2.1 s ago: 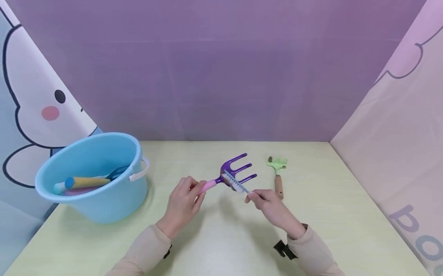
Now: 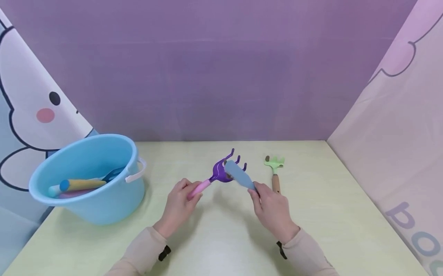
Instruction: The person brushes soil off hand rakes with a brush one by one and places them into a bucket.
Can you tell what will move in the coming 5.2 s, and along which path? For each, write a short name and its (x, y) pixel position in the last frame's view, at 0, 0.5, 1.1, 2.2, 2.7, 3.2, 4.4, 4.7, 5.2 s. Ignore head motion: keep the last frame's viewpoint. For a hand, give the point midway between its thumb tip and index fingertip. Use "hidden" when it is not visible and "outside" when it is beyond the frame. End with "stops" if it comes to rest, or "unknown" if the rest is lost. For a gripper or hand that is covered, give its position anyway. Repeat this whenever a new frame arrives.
blue scrub brush: (246, 181) (251, 178) (252, 177) (240, 174) (240, 176) (240, 177) (245, 181) (248, 181) hidden
left hand: (200, 190) (199, 188) (203, 190) (212, 194) (209, 191) stops
right hand: (250, 190) (256, 188) (256, 188) (242, 180) (244, 182) (244, 184) (250, 187) (253, 187) unknown

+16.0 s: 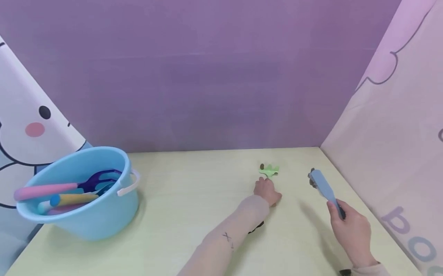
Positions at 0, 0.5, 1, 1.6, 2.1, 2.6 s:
blue scrub brush: hidden (332, 195) (330, 193) (323, 187) (317, 184) (301, 182)
small green rake with wooden handle: (269, 178) (268, 178) (267, 178) (267, 176) (257, 170) (239, 170)

